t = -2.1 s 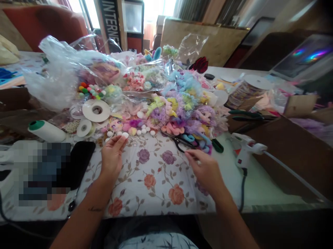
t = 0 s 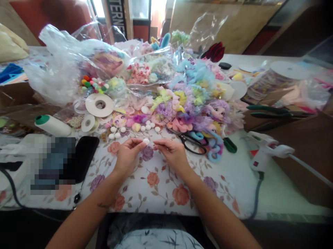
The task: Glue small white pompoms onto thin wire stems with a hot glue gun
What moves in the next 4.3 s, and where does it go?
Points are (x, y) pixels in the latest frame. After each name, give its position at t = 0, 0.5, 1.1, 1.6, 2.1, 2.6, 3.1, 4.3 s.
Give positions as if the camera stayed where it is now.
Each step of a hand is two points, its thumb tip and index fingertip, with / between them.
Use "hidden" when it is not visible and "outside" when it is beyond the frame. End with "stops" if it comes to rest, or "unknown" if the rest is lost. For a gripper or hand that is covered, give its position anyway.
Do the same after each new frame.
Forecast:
right hand: (156, 144)/(152, 143) (155, 146)/(153, 144) (155, 145)/(154, 143) (155, 144)/(155, 145) (153, 148)/(153, 150) (153, 147)/(153, 150) (153, 147)/(153, 150) (153, 147)/(151, 148)

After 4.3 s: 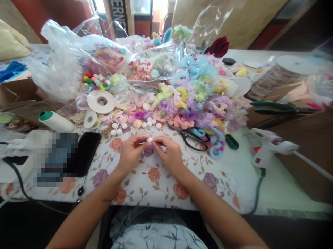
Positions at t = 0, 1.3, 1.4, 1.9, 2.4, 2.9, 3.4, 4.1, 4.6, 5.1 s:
left hand: (152, 143)/(149, 138) (152, 143)/(150, 137) (152, 144)/(151, 137) (151, 143)/(149, 137) (153, 146)/(151, 141) (150, 140)/(150, 139) (152, 145)/(152, 144) (154, 144)/(152, 140) (153, 147)/(151, 145) (151, 143)/(150, 141)

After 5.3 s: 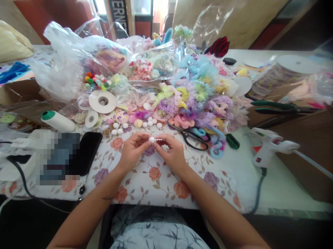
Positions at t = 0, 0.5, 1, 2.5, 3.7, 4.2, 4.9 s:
thin beaded wire stem: (158, 140) (158, 142) (158, 140) (155, 146) (157, 146) (155, 148) hidden
left hand: (151, 142)/(151, 137) (152, 143)/(154, 142) (151, 141)/(152, 139) (150, 141)/(152, 138) (154, 145)/(154, 141) (153, 143)/(153, 139) (126, 130)/(122, 125)

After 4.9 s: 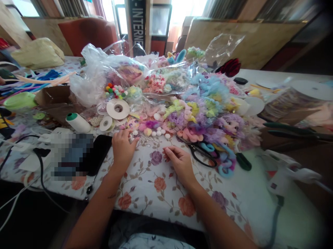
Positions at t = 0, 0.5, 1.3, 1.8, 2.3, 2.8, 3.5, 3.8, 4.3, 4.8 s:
small white pompom: (154, 133) (154, 133) (154, 133) (154, 133) (154, 133) (154, 133) (154, 133) (154, 133) (158, 140) (162, 147)
left hand: (136, 137)/(133, 132) (134, 139)/(138, 135) (137, 139)/(140, 136) (142, 139)/(145, 133) (142, 136)/(145, 131) (137, 138)/(138, 133) (144, 131)/(146, 123) (148, 131)/(155, 122) (156, 134)/(155, 134) (163, 150)/(163, 146)
right hand: (166, 148)/(163, 151) (160, 147)/(156, 143) (149, 142)/(148, 145) (159, 151)/(159, 146) (170, 149)/(166, 145) (169, 149)/(165, 146) (171, 148)/(167, 145) (174, 147)/(170, 144) (174, 147)/(169, 144) (169, 150)/(167, 146)

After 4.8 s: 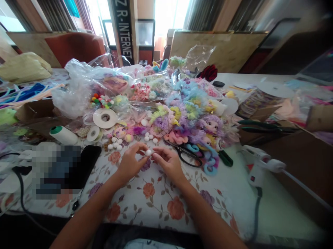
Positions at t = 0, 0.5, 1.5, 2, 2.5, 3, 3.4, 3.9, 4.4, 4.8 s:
small white pompom: (149, 152) (153, 154) (151, 155) (151, 156) (150, 156) (151, 156) (150, 155) (150, 156) (142, 149) (141, 147)
left hand: (148, 155)/(148, 151) (149, 156)/(152, 151) (152, 156)/(152, 154) (151, 156)/(150, 155) (151, 156)/(151, 155) (151, 156)/(151, 155) (151, 157)/(151, 154) (151, 157)/(150, 155) (142, 148)/(140, 145) (140, 147)/(137, 144)
right hand: (154, 154)/(152, 150) (152, 155)/(152, 152) (152, 155)/(151, 156) (150, 156)/(149, 156) (150, 156)/(149, 157) (152, 154)/(149, 154) (150, 155)/(148, 155) (151, 155)/(150, 157) (232, 163)/(230, 161) (248, 169)/(257, 173)

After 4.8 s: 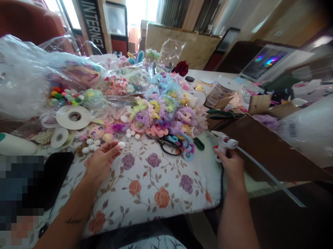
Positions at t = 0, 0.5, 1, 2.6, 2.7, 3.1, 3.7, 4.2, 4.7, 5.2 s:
white hot glue gun: (224, 143) (200, 138) (146, 154) (145, 155) (145, 156) (145, 157) (191, 147) (222, 142) (213, 145) (213, 145)
small white pompom: (122, 145) (119, 143) (117, 142) (120, 144) (119, 144) (119, 143) (114, 141) stops
left hand: (120, 145)/(117, 142) (118, 143)/(114, 142) (116, 143)/(112, 141) (119, 145)/(115, 144) (119, 145)/(115, 144) (119, 145)/(115, 144) (114, 142)/(108, 142) stops
right hand: (215, 149)/(220, 151) (189, 145)/(186, 142) (143, 164)/(141, 163) (143, 164)/(145, 172) (143, 163)/(145, 172) (144, 164)/(143, 169) (185, 152)/(185, 158) (214, 145)/(216, 149) (156, 157)/(154, 160) (130, 148)/(130, 150)

